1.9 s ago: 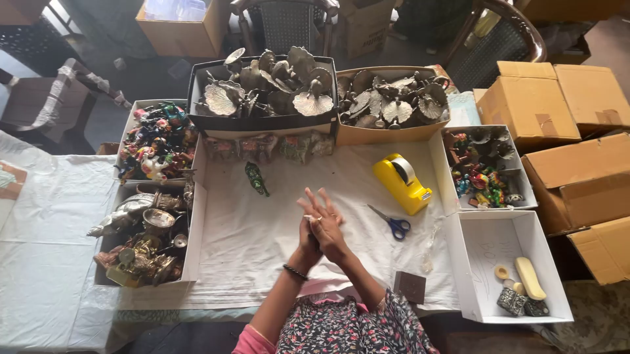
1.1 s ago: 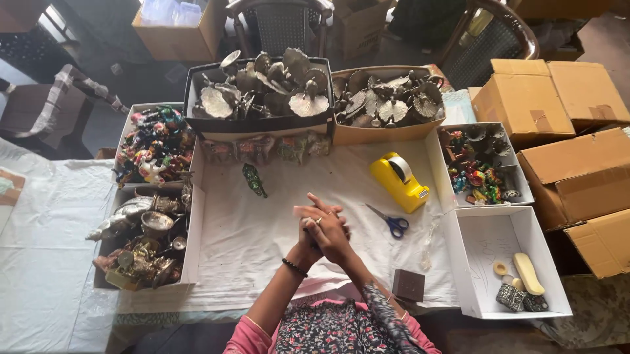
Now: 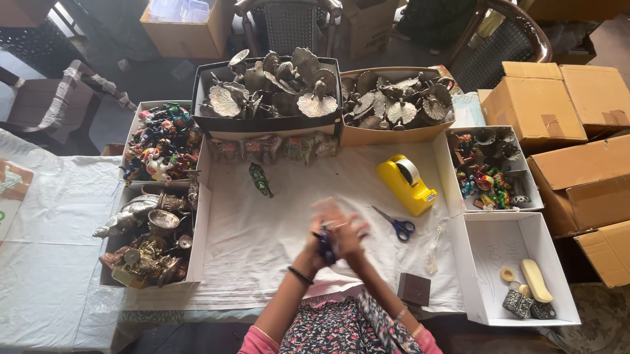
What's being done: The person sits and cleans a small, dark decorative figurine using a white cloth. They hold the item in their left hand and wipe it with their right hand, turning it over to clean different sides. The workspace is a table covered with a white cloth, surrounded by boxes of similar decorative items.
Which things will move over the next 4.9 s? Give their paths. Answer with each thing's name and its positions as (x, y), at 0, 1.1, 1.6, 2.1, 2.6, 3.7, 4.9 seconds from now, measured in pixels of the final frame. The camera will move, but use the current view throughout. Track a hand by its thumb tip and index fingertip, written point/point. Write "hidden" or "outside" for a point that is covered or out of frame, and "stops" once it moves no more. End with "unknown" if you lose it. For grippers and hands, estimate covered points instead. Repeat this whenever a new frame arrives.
small dark painted elephant figurine: (326, 248) (326, 256) (316, 243) (331, 215) (338, 227) hidden hidden
left hand: (323, 209)/(354, 219) (317, 227)/(339, 233) (305, 227)/(313, 222) (326, 198)/(333, 194) (320, 206)/(338, 215) (305, 214)/(322, 210) (301, 208)/(323, 210)
right hand: (355, 218)/(329, 212) (322, 200)/(317, 212) (313, 213)/(316, 219) (340, 193)/(332, 185) (346, 199)/(326, 201) (310, 217)/(309, 203) (313, 211)/(313, 195)

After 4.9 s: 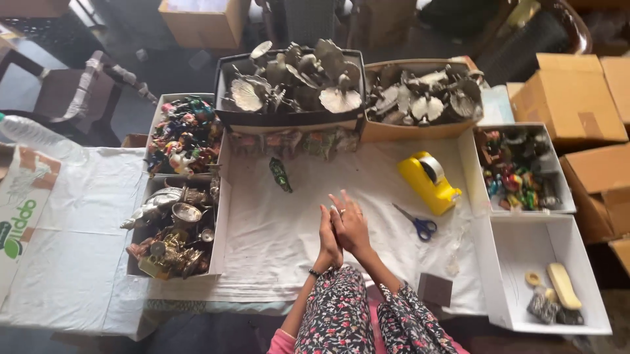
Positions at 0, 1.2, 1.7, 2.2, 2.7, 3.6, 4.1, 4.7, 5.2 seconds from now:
small dark painted elephant figurine: hidden (352, 217) (345, 218) (339, 206) (360, 235) (348, 224) (321, 216) (328, 229) (331, 235)
small white wiping cloth: hidden (359, 206) (353, 206) (360, 207) (367, 207) (358, 204) (325, 219) (325, 233) (336, 216)
left hand: (320, 209)/(342, 212) (359, 214)/(355, 214) (342, 202)/(334, 205) (328, 203)/(347, 198) (352, 219)/(365, 224) (348, 221)/(339, 209) (310, 209)/(312, 212) (316, 216)/(323, 218) (328, 214)/(333, 220)
right hand: (333, 213)/(333, 196) (360, 209)/(356, 197) (360, 209)/(350, 198) (336, 218)/(331, 201) (375, 202)/(373, 201) (364, 211)/(357, 205) (331, 232)/(327, 221) (334, 239)/(329, 232) (343, 228)/(339, 219)

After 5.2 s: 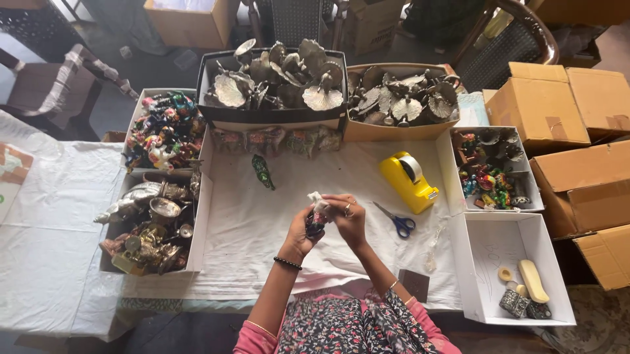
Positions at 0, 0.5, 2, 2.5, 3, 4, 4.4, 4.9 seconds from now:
small dark painted elephant figurine: (314, 224) (321, 201) (316, 216) (313, 220) (316, 213) (316, 195) (312, 197) (311, 195)
small white wiping cloth: (319, 204) (312, 209) (316, 225) (316, 213) (320, 206) (324, 206) (320, 206) (326, 203)
left hand: (311, 204)/(316, 210) (297, 180)/(315, 192) (310, 201)/(316, 211) (304, 200)/(323, 204) (308, 197)/(320, 201) (318, 186)/(325, 183) (311, 184)/(314, 178) (295, 181)/(307, 176)
right hand: (325, 215)/(322, 206) (318, 216)/(315, 210) (313, 230)/(308, 223) (316, 221)/(313, 212) (325, 214)/(319, 207) (329, 201)/(327, 199) (324, 212)/(321, 201) (327, 213)/(323, 206)

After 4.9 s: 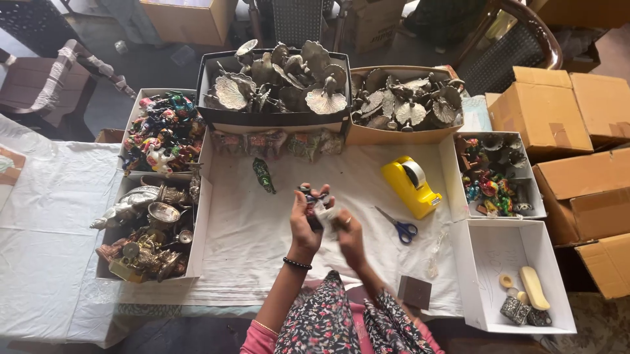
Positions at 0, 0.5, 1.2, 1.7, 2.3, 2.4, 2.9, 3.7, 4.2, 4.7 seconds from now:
small dark painted elephant figurine: (312, 206) (303, 205) (327, 228) (326, 226) (317, 226) (316, 227) (316, 235) (317, 243) (315, 243) (311, 244)
small white wiping cloth: (328, 214) (323, 218) (329, 200) (326, 198) (330, 214) (329, 214) (329, 215) (328, 223) (330, 232) (331, 232)
left hand: (296, 193)/(308, 187) (283, 194)/(295, 185) (303, 205)/(336, 199) (301, 203)/(332, 198) (322, 213)/(327, 210) (321, 215)/(325, 213) (323, 219)/(326, 220) (325, 232)/(325, 225) (321, 235)/(324, 228) (314, 231)/(321, 225)
right hand: (329, 224)/(325, 217) (328, 218)/(322, 214) (333, 211)/(330, 196) (335, 206)/(331, 193) (339, 218)/(332, 212) (336, 222)/(330, 220) (333, 222)/(334, 208) (330, 229)/(327, 221) (331, 231)/(324, 216) (325, 231)/(326, 220)

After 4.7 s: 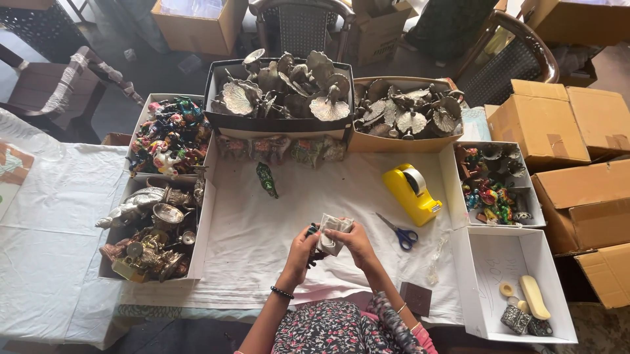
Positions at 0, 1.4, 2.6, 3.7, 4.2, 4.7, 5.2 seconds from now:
small dark painted elephant figurine: (314, 245) hidden (314, 221) (323, 253) (340, 246) (359, 238) (337, 220)
small white wiping cloth: (334, 234) (312, 233) (353, 221) hidden hidden (349, 233) (356, 208)
left hand: (317, 232)/(324, 227) (294, 227)/(312, 225) (322, 232)/(315, 227) (323, 261)/(325, 251) (327, 258)/(338, 253) (341, 241)/(348, 230) (334, 220)/(336, 214)
right hand: (328, 232)/(329, 223) (312, 252)/(307, 237) (357, 226)/(357, 218) (324, 264)/(330, 253) (334, 269)/(326, 254) (361, 223)/(345, 229) (363, 215)/(366, 201)

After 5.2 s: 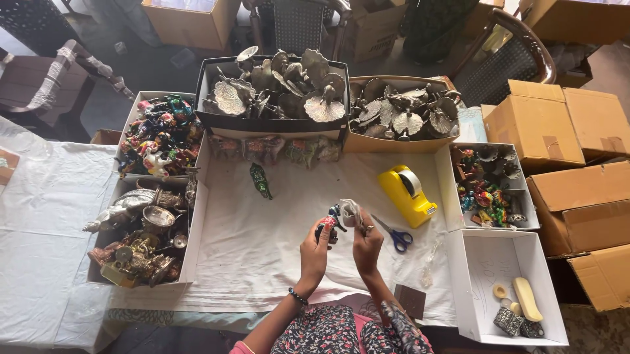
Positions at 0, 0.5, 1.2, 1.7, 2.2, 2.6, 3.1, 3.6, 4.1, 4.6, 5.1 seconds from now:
small dark painted elephant figurine: (330, 225) (317, 252) (320, 248) (331, 244) (328, 222) (336, 234) (319, 230) (305, 227) (317, 241) (313, 231) (308, 238)
small white wiping cloth: (349, 212) (321, 241) (325, 242) (338, 239) (341, 230) (329, 208) (307, 211) (337, 203) (315, 226) (310, 205) (314, 202)
left hand: (327, 226)/(329, 219) (318, 247)/(324, 247) (316, 234)/(323, 238) (336, 228)/(333, 232) (325, 191)/(336, 199) (323, 205)/(344, 198) (297, 201)/(330, 201) (287, 220)/(310, 213) (307, 219)/(320, 221) (296, 215)/(313, 213) (287, 215)/(312, 209)
right hand: (357, 220)/(359, 206) (326, 232)/(319, 227) (327, 227)/(329, 238) (338, 228)/(331, 231) (355, 220)/(344, 229) (332, 203)/(334, 181) (310, 204)/(310, 196) (336, 197)/(319, 192) (318, 209)/(316, 194) (314, 194)/(316, 176) (318, 186)/(307, 199)

